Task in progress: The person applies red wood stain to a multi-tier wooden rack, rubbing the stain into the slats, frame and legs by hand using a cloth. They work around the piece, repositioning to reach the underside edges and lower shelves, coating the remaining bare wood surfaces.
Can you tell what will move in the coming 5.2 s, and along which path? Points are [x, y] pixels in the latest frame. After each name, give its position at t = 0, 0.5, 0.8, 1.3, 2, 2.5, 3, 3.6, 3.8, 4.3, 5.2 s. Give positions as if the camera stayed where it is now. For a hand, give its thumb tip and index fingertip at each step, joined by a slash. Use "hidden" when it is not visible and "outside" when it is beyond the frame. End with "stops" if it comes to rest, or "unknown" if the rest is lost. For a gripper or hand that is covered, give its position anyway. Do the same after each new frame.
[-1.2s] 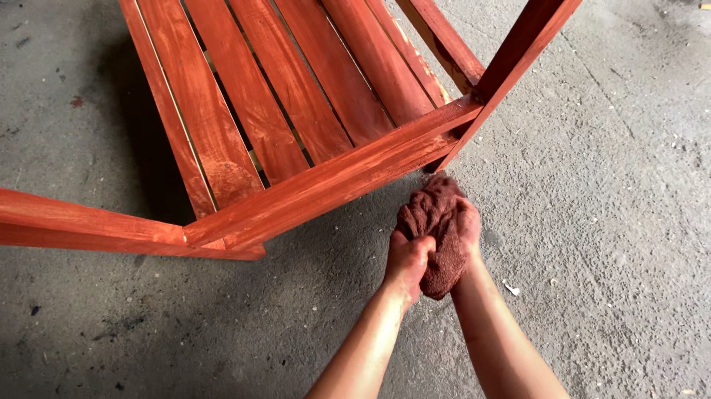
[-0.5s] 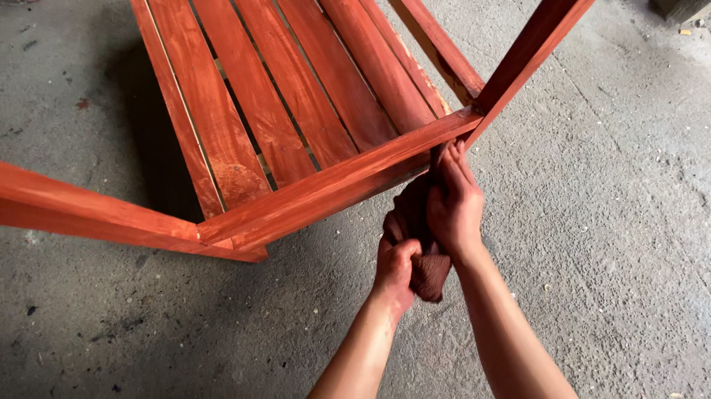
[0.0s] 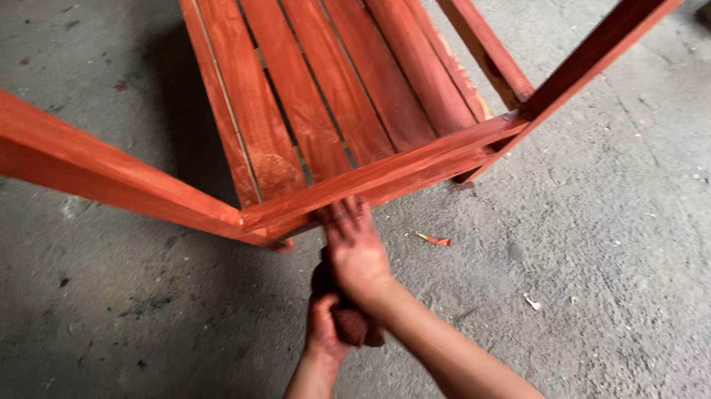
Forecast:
red-stained cloth: [340, 297] [391, 247] [447, 218] [294, 263] [411, 234] [487, 147] [260, 233] [283, 192] [275, 189] [315, 199] [8, 128]
left hand: [338, 293]/[349, 274] [393, 261]/[392, 233] [435, 226]/[436, 203] [262, 245]/[280, 225] [403, 220]/[394, 195] [330, 234]/[320, 219] [195, 268]/[173, 257] [199, 248]/[182, 240] [204, 222]/[186, 213] [207, 193]/[196, 184] [181, 178]/[180, 162]
right hand: [326, 249]/[322, 208] [398, 207]/[404, 180] [474, 186]/[483, 162] [318, 228]/[359, 202] [446, 228]/[409, 190] [464, 151]/[522, 132] [244, 268]/[260, 231] [277, 185]/[269, 140] [257, 178]/[255, 142] [287, 200]/[285, 173] [10, 61]/outside

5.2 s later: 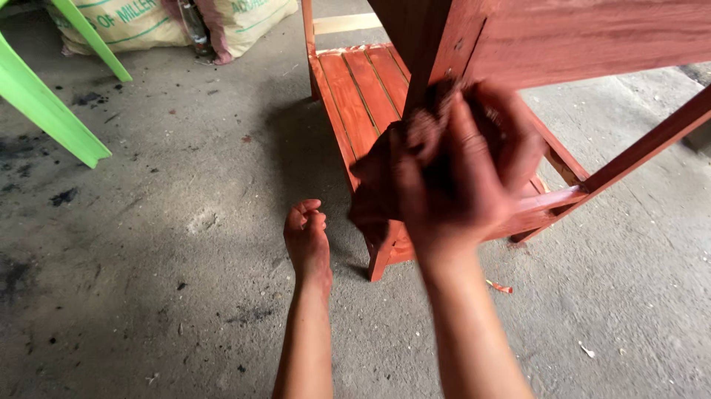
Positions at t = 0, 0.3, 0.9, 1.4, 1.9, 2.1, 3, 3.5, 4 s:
red-stained cloth: [402, 168] [390, 205] [391, 245] [403, 298] [407, 287] [414, 298] [443, 272] [464, 242] [492, 223]
left hand: [320, 216]/[319, 205] [311, 208]/[309, 198] [320, 218]/[320, 208] [317, 225]/[315, 215] [342, 222]/[342, 213] [350, 222]/[348, 210] [435, 288]/[429, 273] [453, 260]/[454, 241] [469, 209]/[459, 203]
right hand: [407, 142]/[451, 110] [390, 194]/[408, 179] [368, 268]/[376, 248] [405, 288]/[420, 272] [403, 293]/[390, 254] [406, 299]/[390, 261] [452, 248]/[442, 239] [467, 207]/[455, 206] [504, 201]/[489, 200]

